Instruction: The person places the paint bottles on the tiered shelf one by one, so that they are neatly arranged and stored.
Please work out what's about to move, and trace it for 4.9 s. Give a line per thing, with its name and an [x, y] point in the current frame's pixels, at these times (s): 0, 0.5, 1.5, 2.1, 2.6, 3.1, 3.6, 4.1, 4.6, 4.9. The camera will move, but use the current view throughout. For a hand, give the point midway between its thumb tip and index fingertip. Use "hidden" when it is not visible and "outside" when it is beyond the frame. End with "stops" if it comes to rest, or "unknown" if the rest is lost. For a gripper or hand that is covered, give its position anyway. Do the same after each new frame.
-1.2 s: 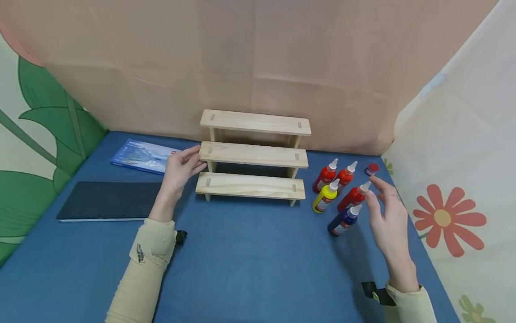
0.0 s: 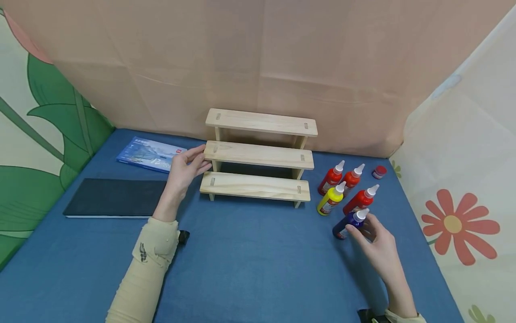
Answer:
dark blue paint bottle: [348, 224] [348, 224] [346, 224] [343, 220] [341, 216] [334, 209] [328, 202] [324, 200] [321, 195] [319, 189]
right hand: [348, 217] [347, 216] [346, 216] [342, 212] [339, 208] [332, 201] [327, 196] [322, 192] [319, 186] [316, 181]

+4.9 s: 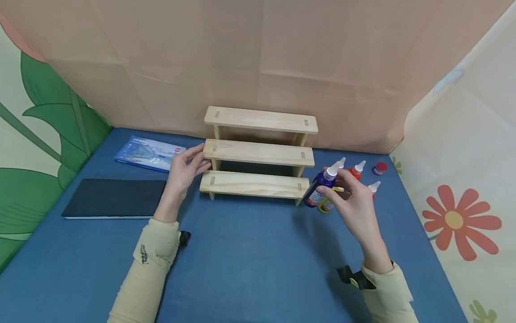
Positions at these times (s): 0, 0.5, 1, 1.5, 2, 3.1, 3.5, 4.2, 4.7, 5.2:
dark blue paint bottle: [320, 188] [315, 174] [313, 166] [313, 159] [311, 152] [308, 146] [306, 144] [302, 142] stops
right hand: [317, 179] [315, 166] [312, 157] [311, 149] [311, 143] [306, 136] [304, 134] [299, 132] [300, 131] [306, 133]

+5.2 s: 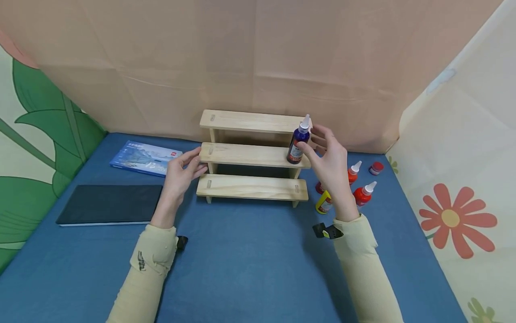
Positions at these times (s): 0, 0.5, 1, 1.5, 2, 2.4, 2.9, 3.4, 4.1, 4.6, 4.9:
right hand: [302, 134] [315, 142] [327, 152] [331, 164] [331, 176] [328, 181] [325, 186] [327, 191] stops

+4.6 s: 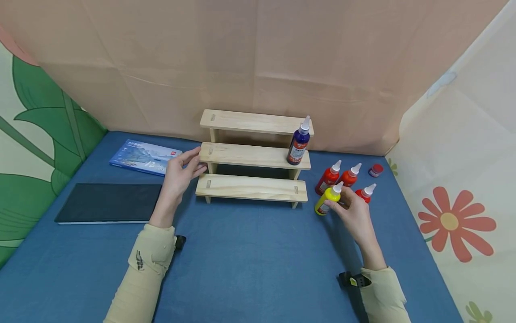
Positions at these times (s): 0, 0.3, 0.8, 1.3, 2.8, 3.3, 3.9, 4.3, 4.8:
yellow paint bottle: [328, 199] [327, 200] [327, 199] [326, 196] [320, 178] [316, 168] [311, 162] [307, 158] [302, 157]
right hand: [325, 195] [324, 195] [325, 192] [324, 189] [318, 171] [315, 160] [310, 153] [305, 151] [302, 147]

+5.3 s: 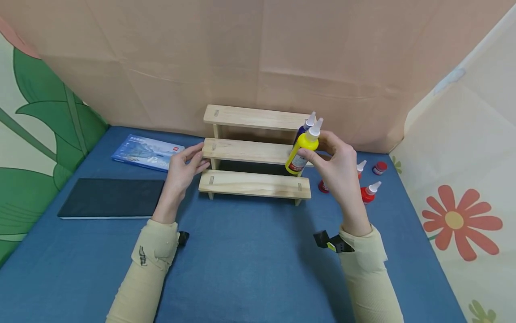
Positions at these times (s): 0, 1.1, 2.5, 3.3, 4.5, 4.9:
yellow paint bottle: [302, 151] [286, 141] [270, 134] [263, 135] stops
right hand: [300, 143] [284, 132] [265, 125] [257, 126] stops

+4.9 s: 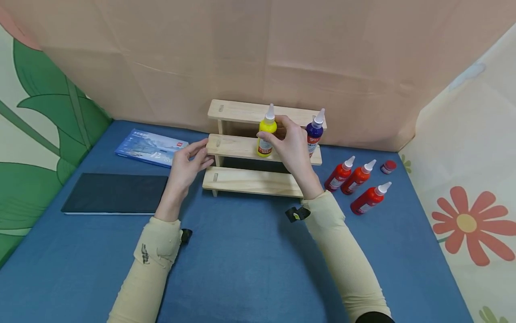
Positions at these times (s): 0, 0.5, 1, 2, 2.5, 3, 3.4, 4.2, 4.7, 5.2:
right hand: [260, 126] [262, 126] [273, 131] [309, 149] [333, 153] [351, 156] [364, 162] [378, 170] [386, 172] [382, 178]

